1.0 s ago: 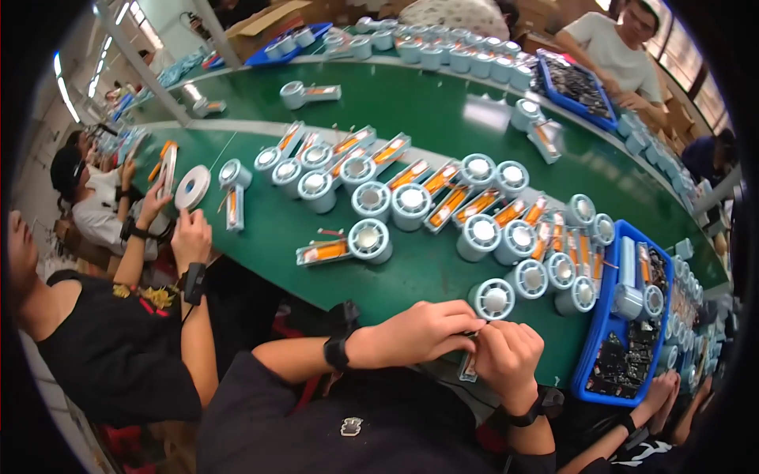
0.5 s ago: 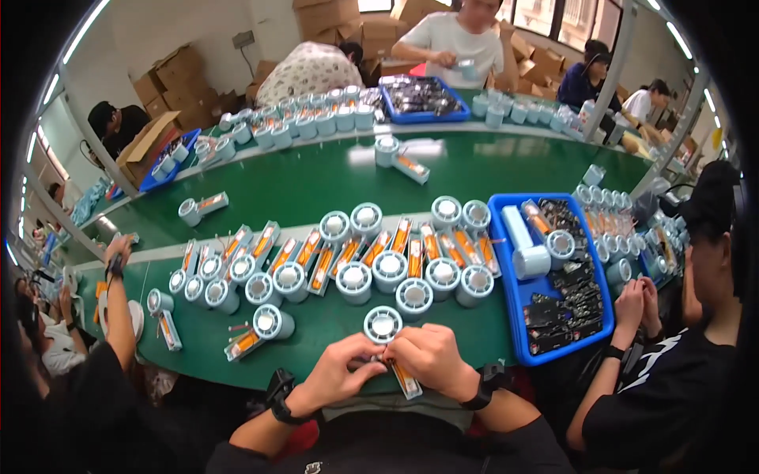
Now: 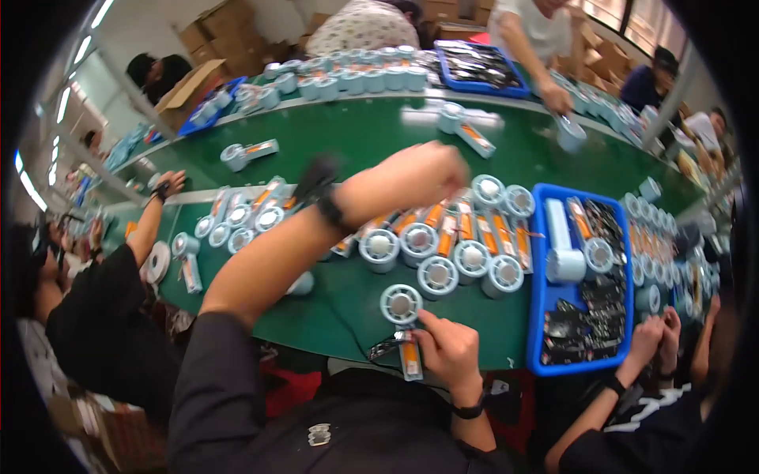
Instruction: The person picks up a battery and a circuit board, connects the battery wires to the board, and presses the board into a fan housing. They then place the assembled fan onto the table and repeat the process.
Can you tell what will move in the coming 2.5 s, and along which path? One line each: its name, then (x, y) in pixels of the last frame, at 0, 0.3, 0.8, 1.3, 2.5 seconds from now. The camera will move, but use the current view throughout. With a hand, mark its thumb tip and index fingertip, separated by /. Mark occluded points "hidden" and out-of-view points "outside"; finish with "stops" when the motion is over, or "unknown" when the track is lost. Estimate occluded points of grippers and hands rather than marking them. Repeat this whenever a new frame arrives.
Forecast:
light blue fan housing with orange battery: (463, 127) (478, 137) (403, 132) hidden (208, 183)
left hand: (446, 192)/(459, 193) (475, 135)/(481, 131) (388, 130)/(394, 122) (216, 201)/(213, 201) (203, 195)/(200, 188)
right hand: (414, 334)/(420, 318) (441, 318)/(443, 319) (454, 315)/(454, 319) (443, 318)/(444, 322) (446, 315)/(446, 318)

